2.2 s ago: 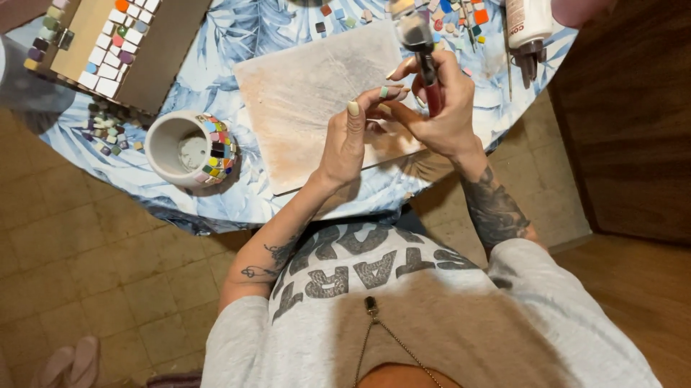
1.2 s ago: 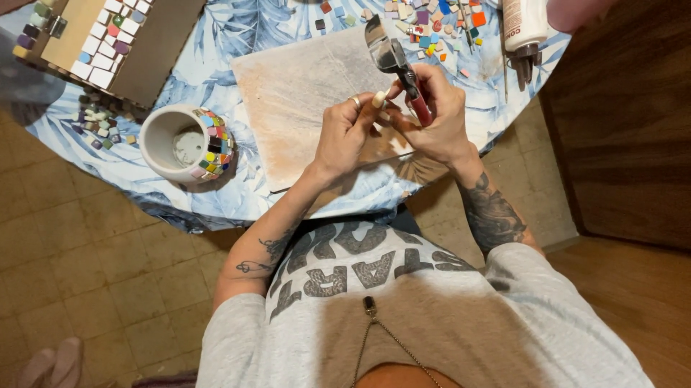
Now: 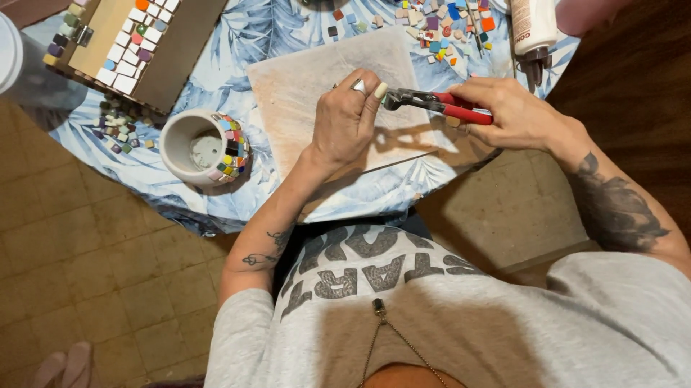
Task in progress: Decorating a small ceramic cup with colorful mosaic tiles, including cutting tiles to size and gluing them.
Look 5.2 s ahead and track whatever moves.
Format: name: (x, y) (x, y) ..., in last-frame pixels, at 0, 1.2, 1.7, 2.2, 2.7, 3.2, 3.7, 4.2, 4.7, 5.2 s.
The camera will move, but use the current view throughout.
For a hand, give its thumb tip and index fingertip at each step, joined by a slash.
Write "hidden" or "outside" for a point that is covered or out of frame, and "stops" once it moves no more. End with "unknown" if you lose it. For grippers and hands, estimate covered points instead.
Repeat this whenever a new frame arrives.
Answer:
red-handled tile nippers: (434, 103) (457, 107) (478, 113) (502, 116) (500, 117) (502, 117) (515, 118) (482, 75) (489, 72) (489, 72)
small pale green mosaic tile: (385, 98) (414, 97) (437, 97) (463, 95) (459, 97) (456, 94) (431, 89) (406, 85) (384, 118) (380, 118)
left hand: (381, 85)/(371, 105) (414, 87)/(407, 103) (435, 87)/(427, 104) (464, 85)/(452, 99) (458, 87)/(447, 100) (458, 82)/(450, 104) (452, 49)/(452, 68) (404, 76)/(408, 96) (378, 109)/(391, 122) (352, 108)/(382, 122)
right hand: (466, 125)/(444, 96) (488, 130)/(476, 99) (504, 140)/(499, 115) (524, 138)/(526, 127) (516, 141)/(516, 109) (522, 144)/(517, 115) (523, 144)/(529, 117) (470, 102)/(510, 81) (378, 127)/(381, 108) (372, 126)/(376, 110)

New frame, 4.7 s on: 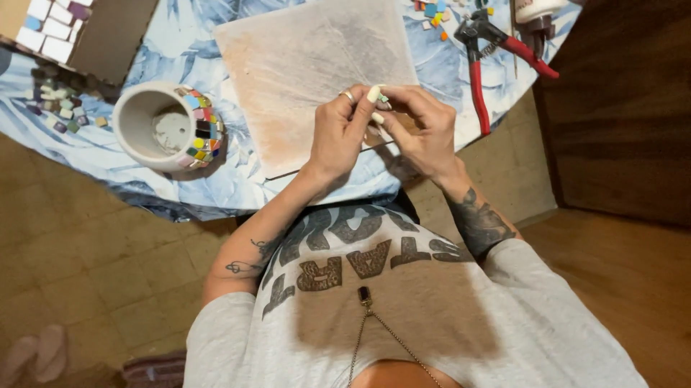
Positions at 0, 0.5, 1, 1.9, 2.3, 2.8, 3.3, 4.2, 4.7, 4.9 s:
small pale green mosaic tile: (382, 99) (377, 99) (367, 74) (351, 37) (360, 48) hidden hidden (341, 115) hidden hidden
left hand: (379, 92)/(392, 106) (349, 89)/(381, 105) (369, 123)/(370, 115) (320, 125)/(325, 114) (318, 123)/(322, 117) (315, 121)/(319, 117) (309, 109)/(308, 90) (320, 123)/(323, 112) (343, 179)/(335, 144) (340, 183)/(337, 146)
right hand: (376, 111)/(380, 89) (369, 108)/(375, 90) (415, 68)/(413, 65) (354, 32)/(353, 26) (411, 3)/outside (357, 32)/(376, 29) (337, 55)/(351, 61) (335, 103)/(334, 121) (368, 111)/(378, 111) (324, 91)/(334, 92)

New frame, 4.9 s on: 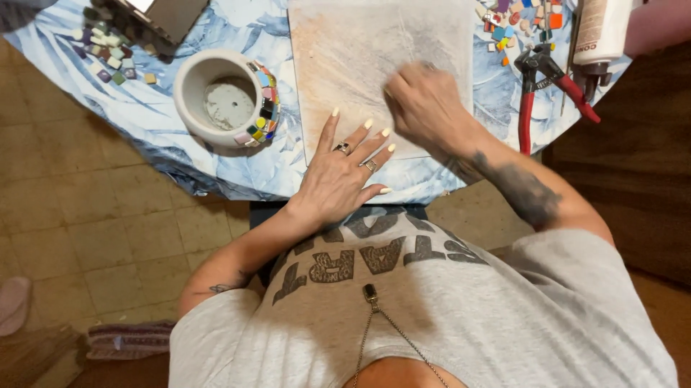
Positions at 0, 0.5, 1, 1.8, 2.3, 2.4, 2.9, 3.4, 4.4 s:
small pale green mosaic tile: hidden hidden (404, 123) (401, 131) (401, 131) (401, 130) hidden hidden (423, 128)
left hand: (389, 187)/(392, 149) (393, 185)/(394, 148) (397, 143)/(414, 118) (402, 138)/(412, 129) (399, 145)/(407, 133) (400, 148)/(405, 132) (396, 184)/(393, 143) (393, 188)/(392, 141) (410, 150)/(419, 117)
right hand: (389, 91)/(398, 95) (441, 139)/(447, 134) (423, 125)/(411, 133) (418, 124)/(404, 138) (413, 125)/(408, 139) (411, 124)/(411, 137) (408, 102)/(417, 108) (425, 118)/(434, 125) (440, 131)/(429, 137)

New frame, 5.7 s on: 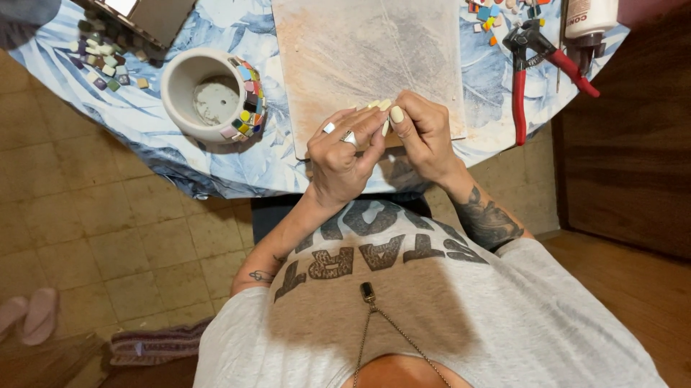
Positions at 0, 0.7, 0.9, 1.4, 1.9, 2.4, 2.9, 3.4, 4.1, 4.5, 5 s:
left hand: (384, 126)/(389, 114) (379, 164)/(377, 125) (378, 165)/(376, 126) (385, 126)/(391, 96) (377, 121)/(386, 105) (380, 123)/(384, 106) (377, 123)/(380, 112) (376, 127)/(379, 115) (384, 173)/(377, 126) stops
right hand: (395, 110)/(389, 127) (341, 43)/(353, 50) (344, 55)/(358, 51) (404, 114)/(403, 124) (395, 103)/(386, 120) (395, 100)/(387, 121) (392, 107)/(386, 125) (389, 111)/(385, 130) (364, 62)/(374, 69) (409, 99)/(415, 106) (331, 39)/(336, 40)

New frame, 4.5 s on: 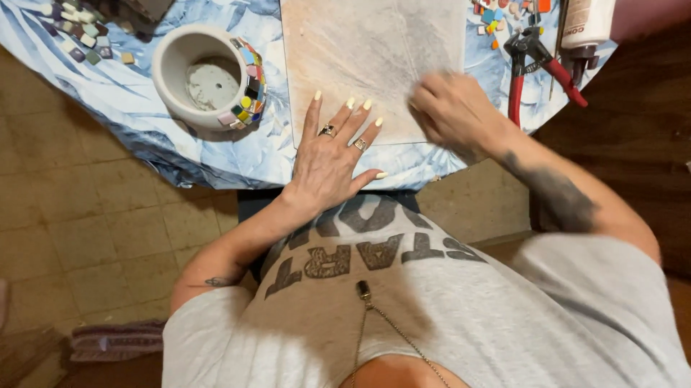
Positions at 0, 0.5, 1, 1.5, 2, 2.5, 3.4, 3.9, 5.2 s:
small pale green mosaic tile: hidden hidden hidden hidden (404, 102) (402, 99) (435, 117) (438, 123) (422, 119)
white glue bottle with dark nozzle: (587, 23) (587, 23) (587, 23) (587, 23) (587, 23) (587, 23) (587, 23) (610, 33) (601, 45)
left hand: (382, 174)/(380, 123) (382, 175)/(379, 123) (383, 175)/(379, 122) (390, 168)/(380, 118) (403, 130)/(412, 91) (398, 124)/(405, 84) (428, 121)/(432, 116) (435, 128)/(431, 122) (412, 115)/(406, 120)
right hand: (414, 98)/(419, 106) (338, 31)/(343, 32) (361, 60)/(372, 57) (443, 135)/(443, 132) (415, 100)/(396, 107) (412, 99)/(395, 110) (450, 119)/(436, 102) (582, 2)/(621, 6) (535, 99)/(587, 62)

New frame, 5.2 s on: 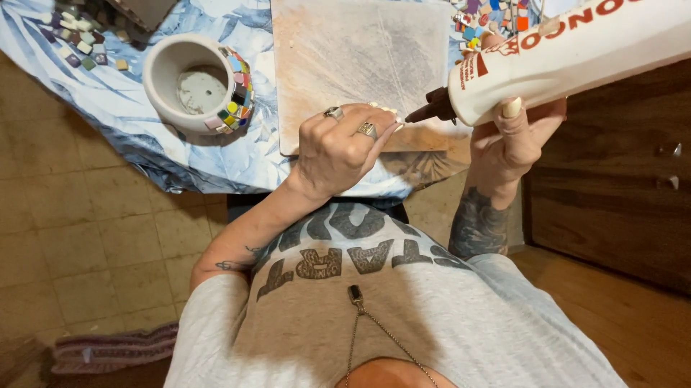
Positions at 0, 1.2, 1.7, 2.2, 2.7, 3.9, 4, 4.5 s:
white glue bottle with dark nozzle: (567, 54) (561, 55) (560, 58) (560, 59) (571, 55) (568, 22) stops
left hand: (391, 117)/(386, 122) (394, 117)/(380, 130) (395, 117)/(383, 133) (393, 118)/(379, 135) (387, 119)/(380, 133) (395, 118)/(404, 119) (400, 120)/(406, 117) (376, 106)/(413, 115)
right hand: (507, 104)/(559, 71) (507, 99)/(553, 64) (505, 99)/(547, 56) (507, 100)/(546, 65) (508, 96)/(551, 54) (405, 120)/(413, 117) (405, 120)/(416, 116) (412, 114)/(424, 114)

